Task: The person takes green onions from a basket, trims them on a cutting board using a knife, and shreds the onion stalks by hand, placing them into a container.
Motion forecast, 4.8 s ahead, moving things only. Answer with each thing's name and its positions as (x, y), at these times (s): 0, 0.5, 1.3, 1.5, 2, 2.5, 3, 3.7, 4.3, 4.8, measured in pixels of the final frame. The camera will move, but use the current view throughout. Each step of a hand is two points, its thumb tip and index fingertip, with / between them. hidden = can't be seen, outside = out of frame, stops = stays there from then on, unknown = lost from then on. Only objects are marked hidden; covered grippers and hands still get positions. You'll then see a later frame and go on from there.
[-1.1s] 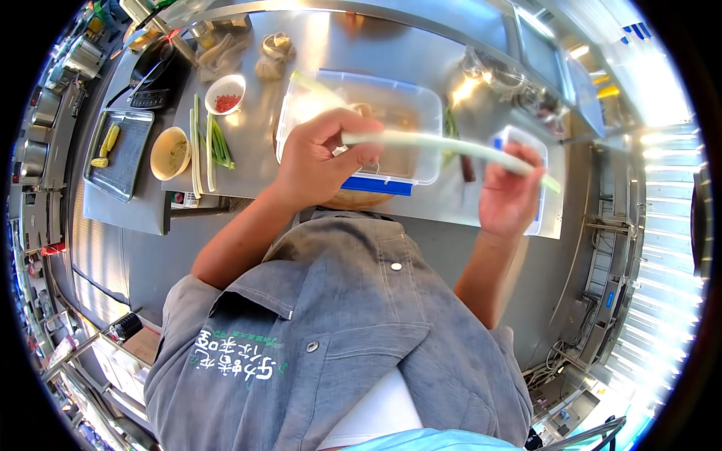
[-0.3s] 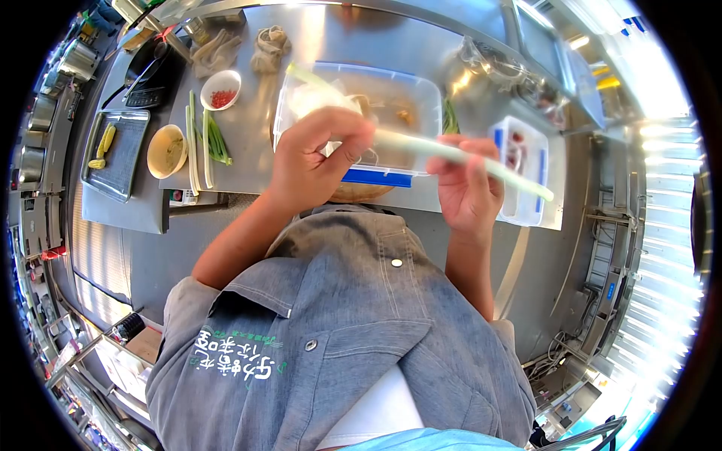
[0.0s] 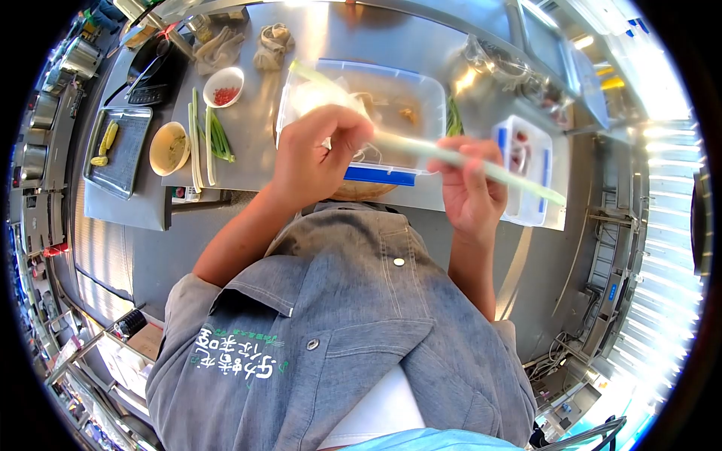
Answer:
long pale green onion stalk: (463, 160) (459, 152) (460, 152) (460, 152) (466, 149) (470, 142) (473, 158) (473, 160) (474, 140) (454, 159)
left hand: (360, 133)/(361, 127) (360, 133)/(363, 121) (353, 127)/(355, 124) (379, 133)/(379, 108) (361, 126)/(365, 115) (352, 126)/(353, 118) (391, 141)/(392, 122) (384, 135)/(385, 129) (342, 127)/(341, 124) (387, 153)/(385, 139)
right hand: (477, 164)/(467, 151) (487, 155)/(474, 143) (478, 156)/(468, 144) (479, 158)/(469, 146) (494, 158)/(487, 145) (484, 147)/(477, 134) (474, 159)/(466, 144) (464, 154)/(456, 141) (498, 148)/(489, 136) (451, 153)/(444, 142)

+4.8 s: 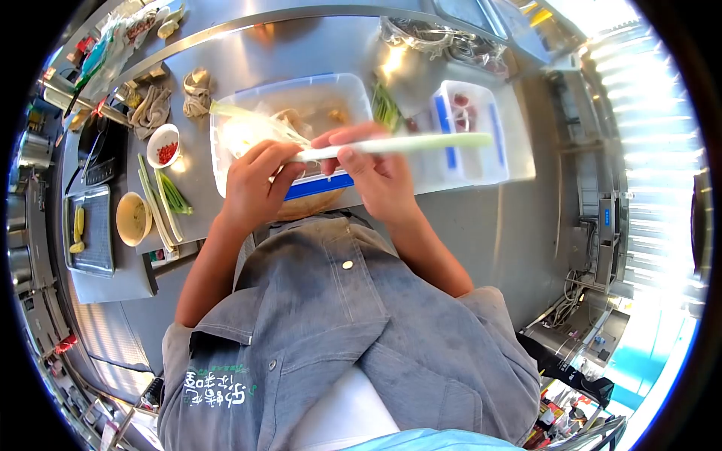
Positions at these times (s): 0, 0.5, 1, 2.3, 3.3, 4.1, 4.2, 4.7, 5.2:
long pale green onion stalk: (389, 145) (339, 154) (311, 118) (315, 97) (143, 212) (143, 212) hidden hidden hidden
tan paper bowl: (133, 219) (133, 219) (133, 219) (133, 219) (125, 224) (136, 156) (168, 136) (216, 97) (232, 86)
left hand: (299, 169)/(295, 156) (248, 207)/(267, 220) (250, 149)/(223, 112) (253, 157)/(266, 151) (130, 207)/(133, 212) (141, 173)/(147, 179) (160, 151)/(166, 156) (199, 114)/(204, 123) (206, 208)/(220, 215)
right hand: (350, 148)/(341, 140) (378, 121)/(358, 105) (270, 114)/(263, 109) (293, 40)/(276, 48) (309, 145)/(302, 143) (342, 176)/(336, 171) (341, 177)/(335, 171) (411, 170)/(407, 167) (399, 119)/(408, 115)

